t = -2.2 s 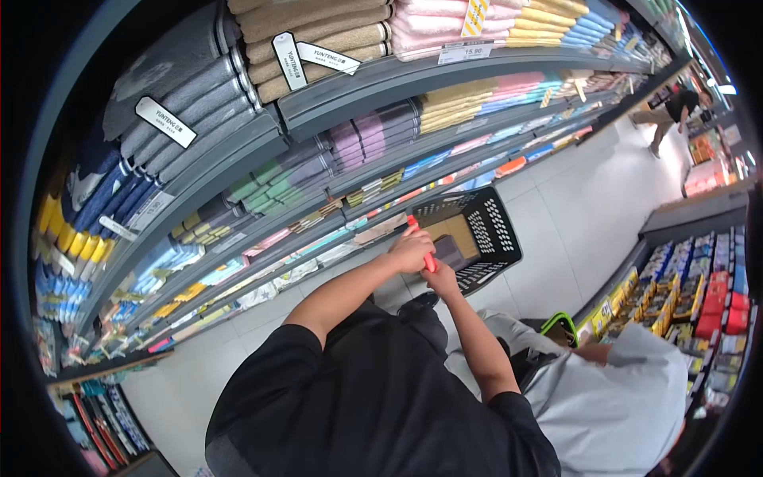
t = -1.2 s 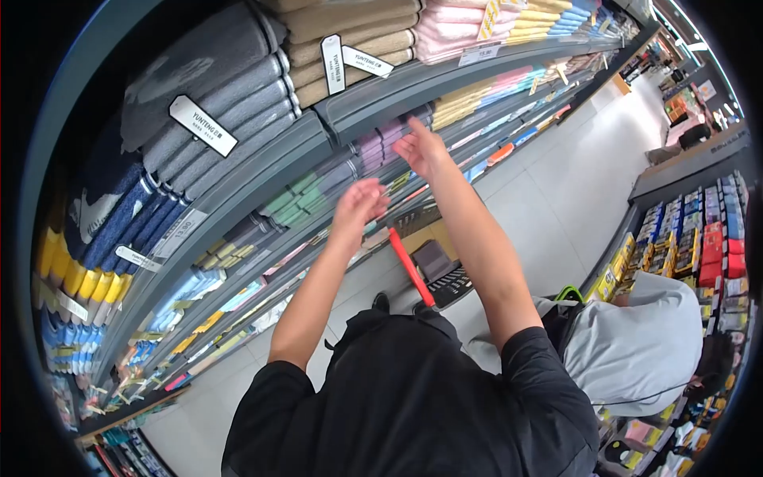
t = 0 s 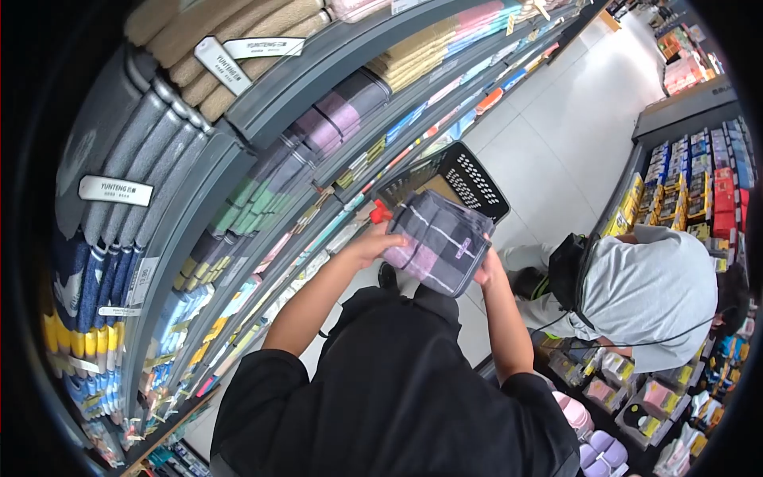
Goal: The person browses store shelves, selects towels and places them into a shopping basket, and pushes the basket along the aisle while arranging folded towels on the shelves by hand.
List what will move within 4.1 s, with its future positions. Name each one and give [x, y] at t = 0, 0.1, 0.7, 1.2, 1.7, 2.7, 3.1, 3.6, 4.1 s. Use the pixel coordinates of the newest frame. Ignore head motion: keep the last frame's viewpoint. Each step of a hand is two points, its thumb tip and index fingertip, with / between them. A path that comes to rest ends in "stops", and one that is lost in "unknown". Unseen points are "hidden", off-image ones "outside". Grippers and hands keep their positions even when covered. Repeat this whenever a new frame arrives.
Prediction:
purple and grey plaid towels: [438, 242] [446, 242] [482, 224] [449, 205] [445, 197] stops
left hand: [406, 241]/[411, 226] [416, 235]/[421, 223] [446, 215]/[437, 209] [444, 212]/[441, 203] [456, 218]/[453, 209] [426, 216]/[420, 213] [427, 218]/[415, 208] [438, 225]/[435, 217] [429, 197]/[423, 203]
right hand: [485, 229]/[456, 227] [496, 239]/[468, 232] [500, 221]/[501, 214] [465, 194]/[467, 191] [437, 225]/[443, 223] [438, 225]/[439, 225] [440, 216]/[441, 218] [449, 224]/[453, 225] [452, 216]/[447, 224]

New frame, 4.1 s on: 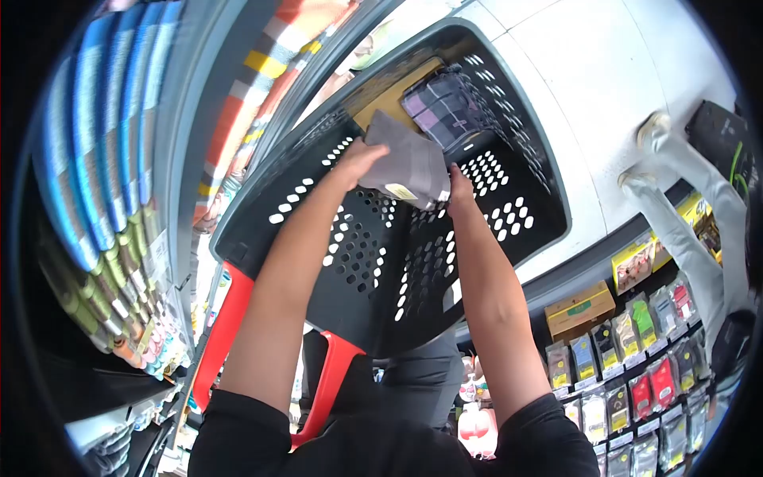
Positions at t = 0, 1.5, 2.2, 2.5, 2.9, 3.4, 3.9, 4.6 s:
folded grey towels with yellow striped tags: [405, 162] outside hidden outside outside outside outside outside
left hand: [388, 148]/[381, 148] outside outside outside outside unknown
right hand: [450, 162]/[442, 168] outside unknown

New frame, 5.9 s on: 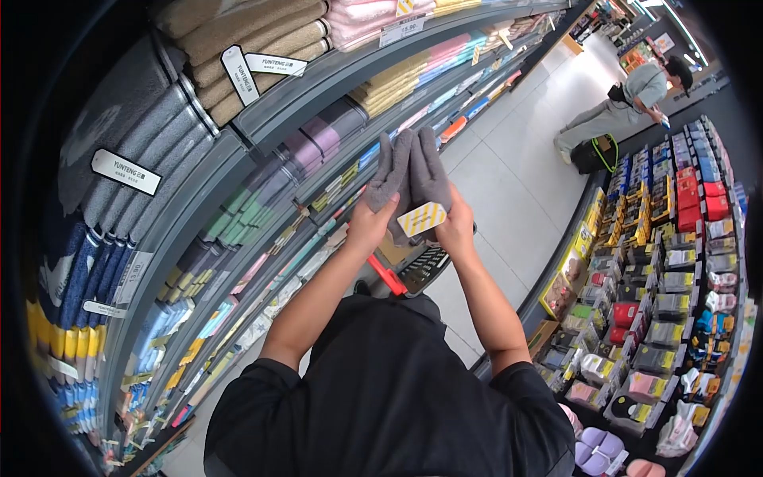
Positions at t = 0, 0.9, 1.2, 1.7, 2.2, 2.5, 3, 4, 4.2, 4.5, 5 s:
folded grey towels with yellow striped tags: [408, 181] [392, 210] [400, 230] [398, 224] [400, 230] [396, 239] [408, 228] [403, 226] [414, 236] [433, 209] [427, 211]
left hand: [397, 197]/[390, 178] [377, 195]/[383, 188] [391, 211]/[391, 191] [400, 205]/[394, 186] [385, 186]/[402, 179] [393, 199]/[401, 194] [394, 198]/[400, 198] [395, 192]/[403, 185] [408, 206]/[418, 199] [383, 202]/[390, 175] [383, 218]/[378, 196]
right hand: [430, 202]/[436, 178] [408, 239]/[404, 198] [419, 208]/[406, 172] [422, 228]/[418, 195] [422, 232]/[420, 211] [412, 235]/[407, 215] [442, 230]/[437, 203] [439, 232]/[430, 209] [433, 232]/[424, 202] [459, 194]/[457, 172] [454, 206]/[457, 184]

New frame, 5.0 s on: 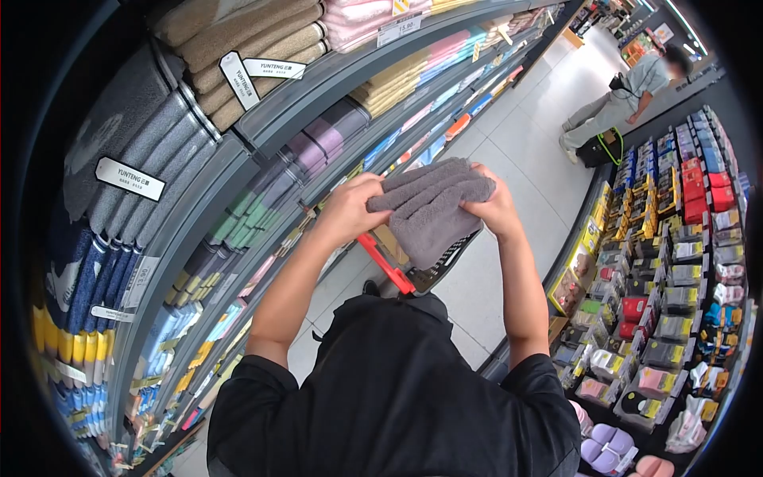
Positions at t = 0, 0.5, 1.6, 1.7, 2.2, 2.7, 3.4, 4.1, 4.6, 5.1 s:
folded grey towels with yellow striped tags: [432, 209] [434, 215] [425, 225] [423, 225] [427, 231] [418, 200] [423, 197] [428, 200] [433, 201] [431, 195]
left hand: [388, 217]/[382, 196] [388, 222]/[389, 203] [411, 212]/[418, 190] [415, 213]/[418, 189] [413, 215]/[421, 193] [385, 178]/[397, 182] [396, 178]/[400, 183] [397, 172]/[409, 183] [408, 164]/[424, 178] [408, 186]/[407, 177]
right hand: [459, 203]/[461, 180] [457, 209]/[456, 183] [442, 216]/[442, 187] [441, 219]/[440, 190] [437, 212]/[432, 184] [476, 171]/[457, 169] [479, 171]/[456, 174] [459, 194]/[462, 179] [464, 193]/[460, 187] [462, 193]/[470, 178]

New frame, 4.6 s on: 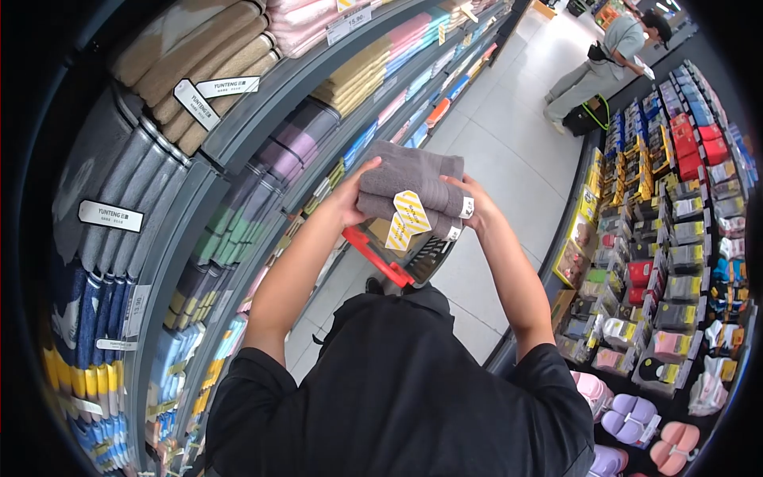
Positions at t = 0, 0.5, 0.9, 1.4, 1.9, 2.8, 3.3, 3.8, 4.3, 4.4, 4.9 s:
black shopping basket with red handle: [417, 250] [417, 250] [417, 250] [416, 205] [436, 187] [453, 145] [455, 141] [455, 141] [455, 141] [457, 144] [464, 132]
folded grey towels with yellow striped tags: [411, 190] [409, 184] [404, 206] [432, 199] [451, 185] [507, 144] [498, 115] [505, 117] [531, 138] [535, 138] [539, 128]
left hand: [379, 156]/[399, 169] [382, 179]/[382, 170] [378, 201]/[379, 180] [391, 266]/[392, 250] [410, 249]/[403, 238] [468, 150]/[465, 155] [492, 94]/[487, 96] [507, 111]/[504, 100] [486, 120]/[474, 117] [462, 127]/[448, 120] [468, 137]/[461, 131]
right hand: [443, 177]/[439, 172] [440, 178]/[448, 161] [434, 207]/[424, 199] [453, 206]/[457, 193] [472, 190]/[474, 181] [529, 150]/[524, 147] [520, 118]/[517, 113] [516, 121]/[504, 105] [542, 136]/[528, 127] [546, 135]/[533, 126] [550, 129]/[538, 118]

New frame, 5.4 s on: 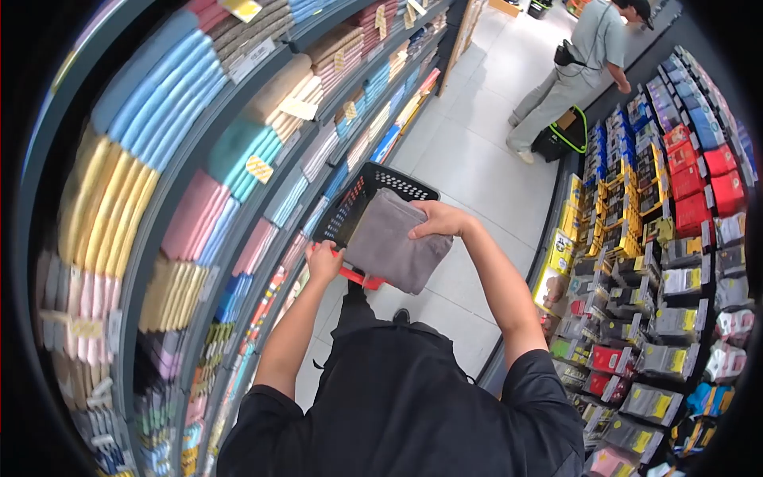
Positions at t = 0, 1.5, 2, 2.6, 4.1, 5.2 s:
black shopping basket with red handle: [374, 215] [391, 176] [391, 176] [391, 176] [391, 176] [329, 280]
folded grey towels with yellow striped tags: [397, 241] [357, 190] [349, 232] [333, 255] [357, 253] [308, 303]
left hand: [344, 251]/[333, 246] [325, 172]/[341, 172] [314, 228]/[330, 224] [312, 253]/[312, 246] [315, 282]/[314, 276] [303, 314]/[302, 315]
right hand: [412, 238]/[404, 219] [358, 221]/[360, 205] [355, 247]/[355, 229] [381, 235]/[355, 241] [366, 264]/[379, 259] [321, 343]/[324, 334]

